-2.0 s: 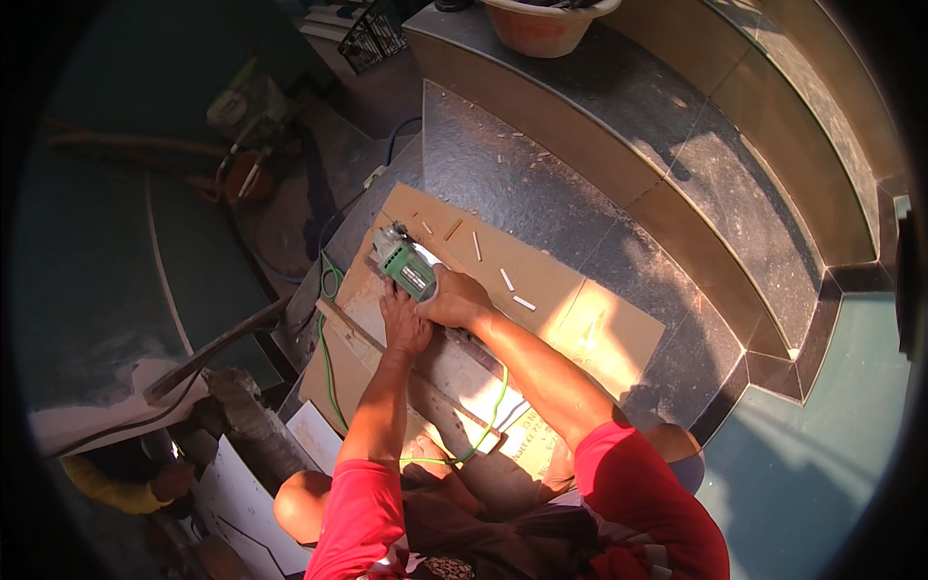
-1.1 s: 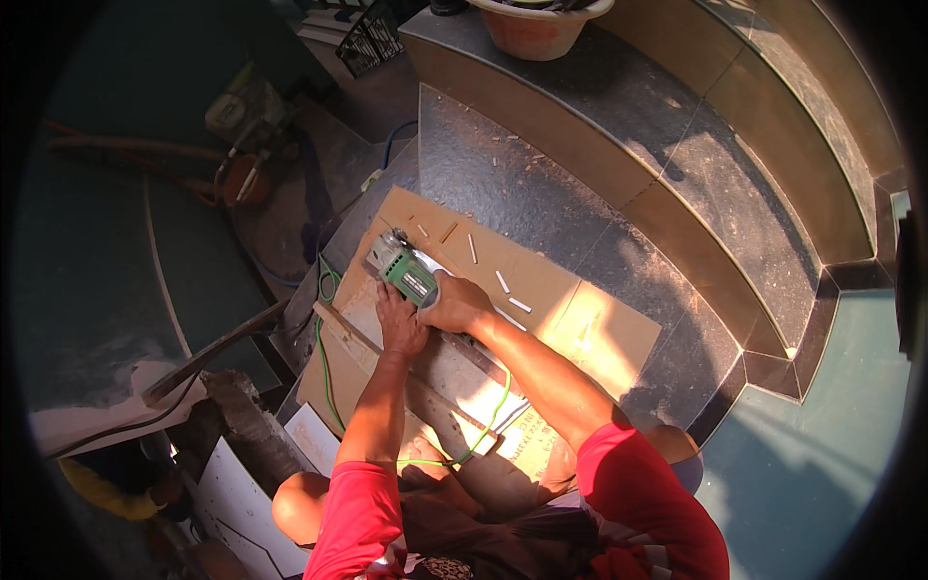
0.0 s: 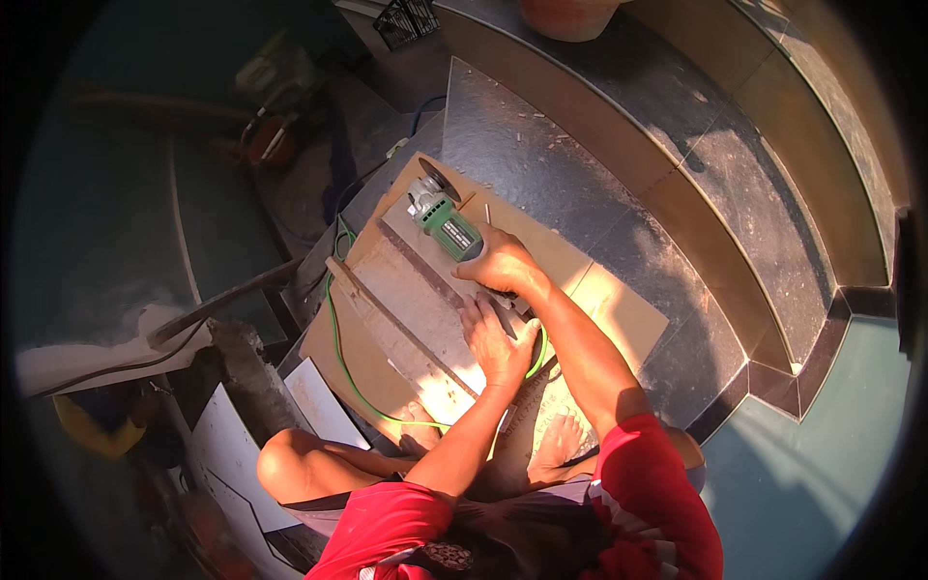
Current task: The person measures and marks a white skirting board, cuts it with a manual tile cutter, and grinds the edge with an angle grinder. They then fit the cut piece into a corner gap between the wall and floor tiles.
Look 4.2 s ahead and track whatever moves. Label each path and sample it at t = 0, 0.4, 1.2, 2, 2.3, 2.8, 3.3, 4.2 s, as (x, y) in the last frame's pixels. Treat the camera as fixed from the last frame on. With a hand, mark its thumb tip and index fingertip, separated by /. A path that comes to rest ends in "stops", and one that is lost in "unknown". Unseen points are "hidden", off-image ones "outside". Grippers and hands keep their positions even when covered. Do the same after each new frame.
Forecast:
green angle grinder: (450, 228) (461, 223) (478, 193) (458, 216) (455, 214) (386, 192) (363, 193) (366, 195)
white skirting board strip: (455, 251) (452, 257) (428, 258) (421, 242) (409, 220) (399, 211) (390, 204) (393, 201)
left hand: (534, 322)/(480, 296) (524, 318)/(506, 296) (480, 296)/(442, 274) (473, 296)/(435, 270) (455, 267)/(424, 240) (452, 273)/(424, 249) (458, 282)/(421, 261) (458, 286)/(426, 261)
right hand: (460, 272)/(471, 236) (470, 268)/(482, 234) (479, 243)/(487, 214) (459, 258)/(472, 232) (454, 258)/(467, 231) (390, 228)/(404, 206) (368, 226)/(388, 203) (369, 228)/(390, 206)

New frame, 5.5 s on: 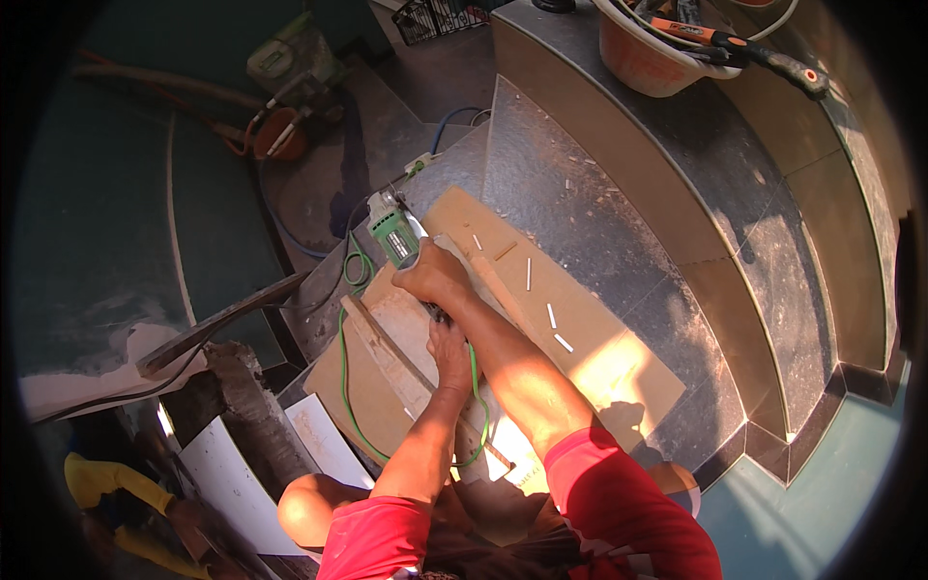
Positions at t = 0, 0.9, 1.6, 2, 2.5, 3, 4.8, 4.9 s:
green angle grinder: (396, 236) (392, 238) (398, 244) (400, 245) (425, 240) (498, 250) (441, 275) (441, 276)
white skirting board strip: (423, 239) (421, 240) (425, 242) (428, 243) (432, 249) (436, 255) hidden hidden
left hand: (482, 335)/(460, 308) (485, 334)/(463, 308) (481, 334)/(468, 314) (480, 332)/(468, 313) (486, 327)/(457, 299) (484, 300)/(450, 280) (463, 310)/(443, 265) (463, 309)/(443, 265)
right hand: (400, 278)/(420, 254) (398, 280)/(421, 254) (403, 285)/(423, 259) (405, 287)/(426, 263) (426, 286)/(445, 254) (495, 299)/(510, 258) (449, 318)/(462, 285) (450, 318)/(463, 285)

